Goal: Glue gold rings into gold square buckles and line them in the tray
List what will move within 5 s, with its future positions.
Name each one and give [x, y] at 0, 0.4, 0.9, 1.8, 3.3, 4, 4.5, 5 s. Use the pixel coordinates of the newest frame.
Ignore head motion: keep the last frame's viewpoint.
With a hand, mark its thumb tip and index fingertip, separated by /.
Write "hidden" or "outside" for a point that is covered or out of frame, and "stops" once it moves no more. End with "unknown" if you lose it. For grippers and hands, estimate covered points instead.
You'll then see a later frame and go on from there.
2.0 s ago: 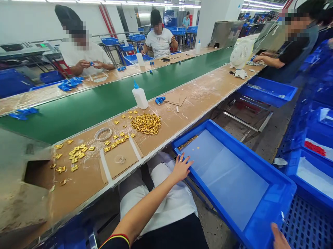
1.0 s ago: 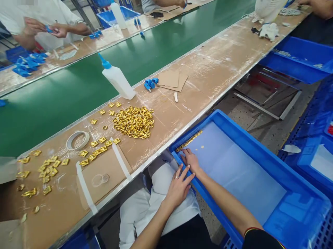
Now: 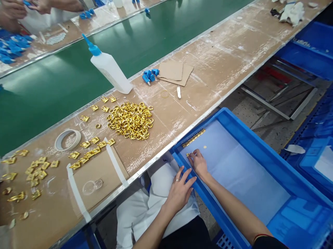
right hand: [189, 156]/[188, 157] [186, 156]/[185, 158] [184, 154]/[184, 156] [186, 150]/[186, 151] [183, 145]/[186, 146] [183, 149]/[183, 150] [181, 150]/[181, 150] [180, 151]/[180, 151]

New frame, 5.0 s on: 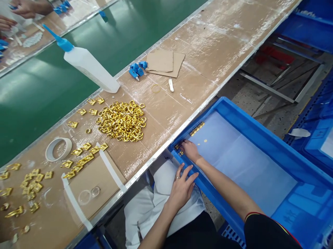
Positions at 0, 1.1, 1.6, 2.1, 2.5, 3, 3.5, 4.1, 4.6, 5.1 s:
gold square buckle with ring: hidden hidden hidden hidden hidden [196, 150] [192, 147] [187, 143] [188, 143] [184, 141]
right hand: [180, 147]/[180, 147] [185, 143]/[184, 142] [182, 146]/[182, 145] [183, 146]/[181, 147] [183, 146]/[181, 147] [198, 146]/[194, 145] [192, 152]/[191, 154] [187, 142]/[190, 144] [189, 143]/[187, 145] [185, 143]/[184, 143]

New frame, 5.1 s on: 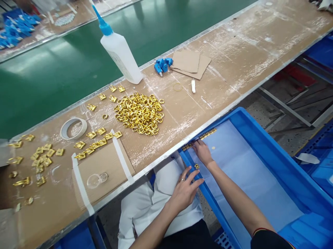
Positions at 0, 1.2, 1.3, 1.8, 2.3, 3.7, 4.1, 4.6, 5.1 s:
gold square buckle with ring: [197, 166] [197, 166] [197, 166] [198, 167] [197, 143] [193, 143] stops
gold square buckle with ring: [202, 156] [202, 156] [202, 156] [202, 156] [202, 156] [202, 156] [202, 156] [203, 156] [198, 141]
left hand: [194, 186]/[203, 180] [194, 186]/[203, 180] [194, 185]/[203, 180] [184, 185]/[193, 184] stops
right hand: [193, 146]/[191, 145] [202, 165]/[194, 163] [202, 166]/[196, 163] [199, 167]/[197, 169] [198, 144]/[196, 145] [188, 153]/[186, 154] [206, 152]/[202, 151] [202, 156]/[201, 157] [201, 144]/[198, 144]

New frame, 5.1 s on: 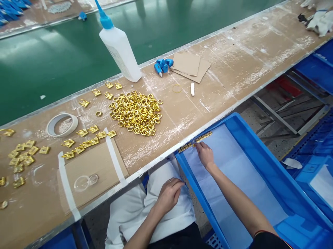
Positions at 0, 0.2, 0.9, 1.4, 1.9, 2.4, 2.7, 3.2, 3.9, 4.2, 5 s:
right hand: [196, 146]/[194, 146] [196, 145]/[193, 147] [195, 144]/[194, 146] [195, 144]/[194, 146] [195, 145]/[192, 147] [193, 146]/[193, 148] [191, 150]/[189, 151] [216, 137]/[212, 132] [212, 141]/[208, 139] [206, 148]/[201, 147] [211, 137]/[208, 135]

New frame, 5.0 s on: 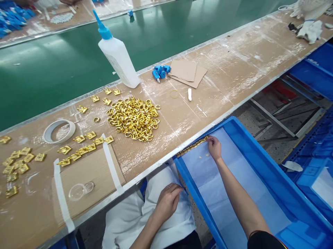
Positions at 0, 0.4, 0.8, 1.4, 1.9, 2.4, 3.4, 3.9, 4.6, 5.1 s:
small bunch of gold buckles: [69, 160] [69, 160] [69, 160] [69, 160] [69, 160] [69, 160] [80, 153] outside [210, 154] [210, 159]
gold square buckle with ring: [109, 140] [109, 140] [109, 140] [109, 140] [109, 140] [109, 140] [104, 140] [161, 146] [218, 151] [218, 139]
left hand: [177, 192]/[186, 192] [178, 192]/[186, 192] [177, 192]/[185, 192] [177, 192]/[185, 192] [177, 192]/[185, 192] [151, 229]/[159, 224] [77, 159]/[80, 160] outside [212, 158]/[209, 153] [207, 160]/[208, 162]
right hand: [210, 141]/[207, 139] [205, 148]/[203, 148] [197, 147]/[196, 149] [201, 143]/[200, 147] [205, 144]/[204, 145] [213, 159]/[211, 157] [108, 141]/[102, 141] [108, 143]/[109, 143] [216, 150]/[215, 151] [219, 139]/[213, 138]

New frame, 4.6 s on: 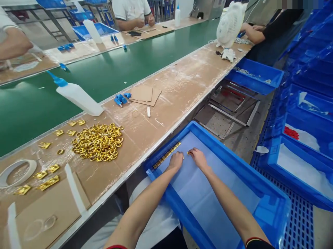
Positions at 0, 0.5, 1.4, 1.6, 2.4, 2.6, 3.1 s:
small bunch of gold buckles: [183, 158] [181, 162] [177, 173] [177, 173] [173, 168] [171, 166] [178, 160]
gold square buckle with ring: [189, 153] [187, 142] [181, 141] [181, 141] [178, 140] stops
left hand: [185, 160]/[183, 156] [179, 163]/[180, 165] [175, 176]/[177, 178] [175, 176]/[177, 178] [173, 171]/[175, 172] [172, 169]/[174, 167] [178, 164]/[179, 159]
right hand: [188, 153]/[188, 154] [189, 142]/[185, 142] [184, 141]/[181, 141] [183, 141]/[181, 141] [182, 148]/[180, 149] [173, 165]/[172, 163] [180, 160]/[177, 160]

